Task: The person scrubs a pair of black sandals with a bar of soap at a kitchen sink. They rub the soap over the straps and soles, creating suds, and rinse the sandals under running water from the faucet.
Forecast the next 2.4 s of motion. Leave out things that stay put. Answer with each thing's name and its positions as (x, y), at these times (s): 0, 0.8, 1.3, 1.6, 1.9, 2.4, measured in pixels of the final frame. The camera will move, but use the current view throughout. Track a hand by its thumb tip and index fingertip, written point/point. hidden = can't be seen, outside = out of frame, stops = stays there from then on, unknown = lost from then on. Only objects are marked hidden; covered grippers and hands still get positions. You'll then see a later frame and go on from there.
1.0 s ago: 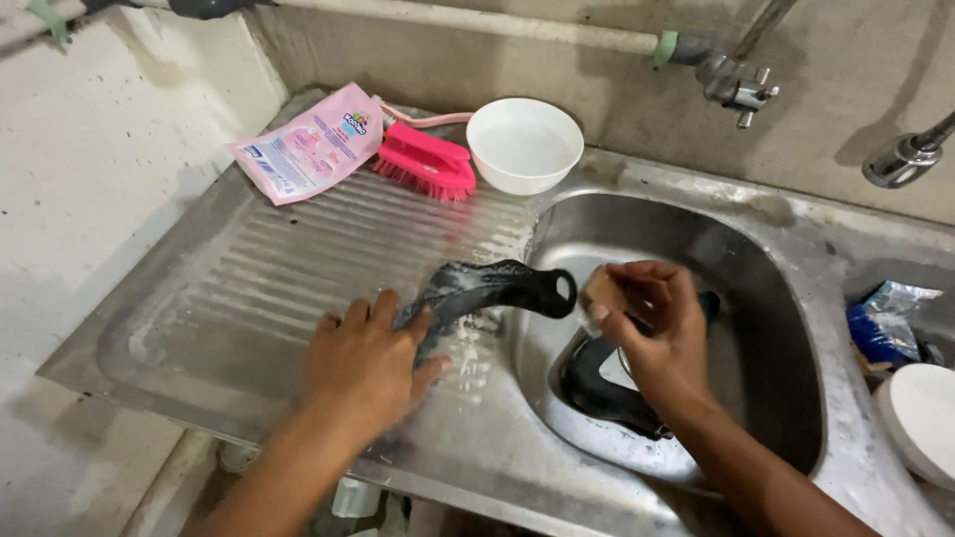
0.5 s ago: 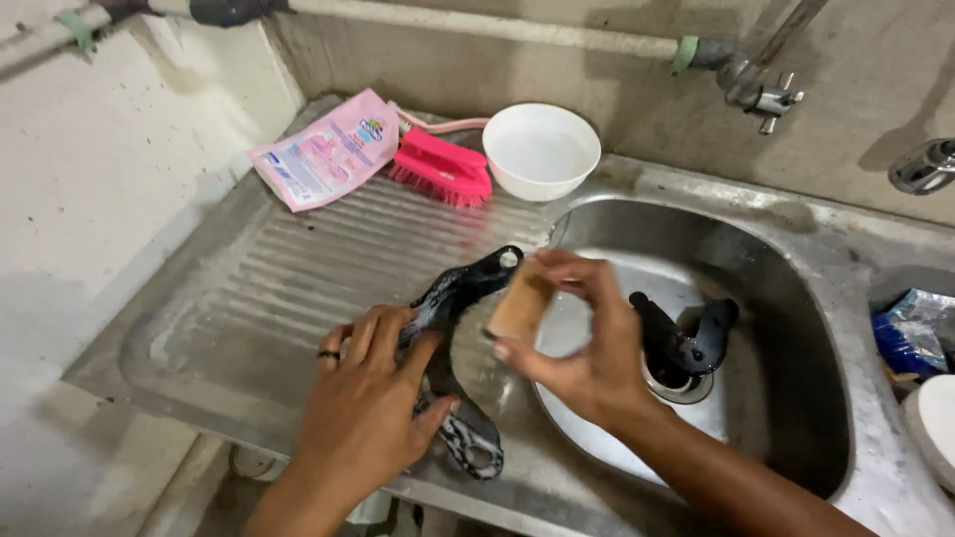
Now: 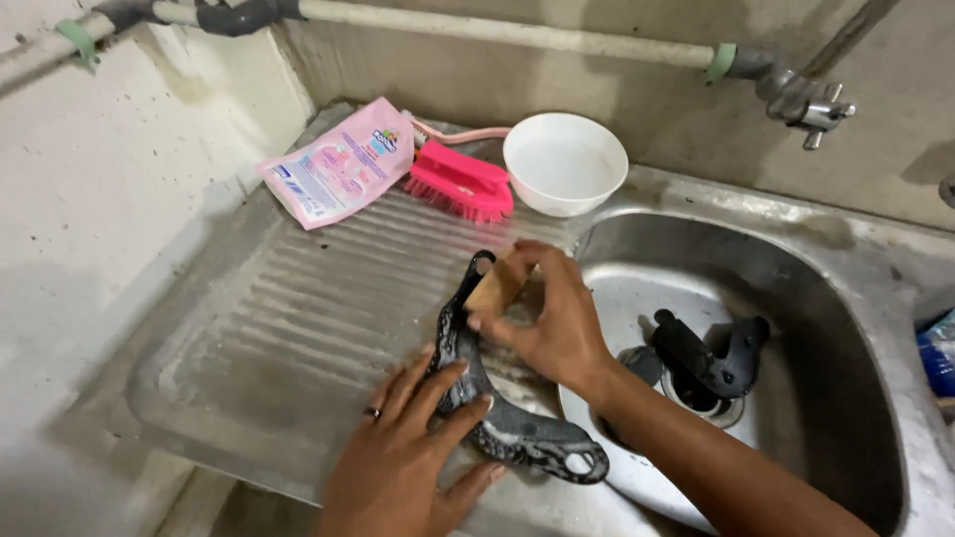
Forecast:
tan soap-like scrubbing block: (497, 285) (461, 316) (431, 338) (432, 345) (452, 304) (474, 262)
left hand: (499, 468)/(486, 405) (463, 451)/(485, 424) (438, 445)/(470, 431) (437, 446)/(473, 436) (445, 442)/(473, 448) (447, 455)/(470, 463)
right hand: (475, 318)/(513, 269) (450, 357)/(465, 281) (430, 391)/(427, 293) (435, 362)/(437, 294) (445, 315)/(455, 290) (454, 300)/(476, 247)

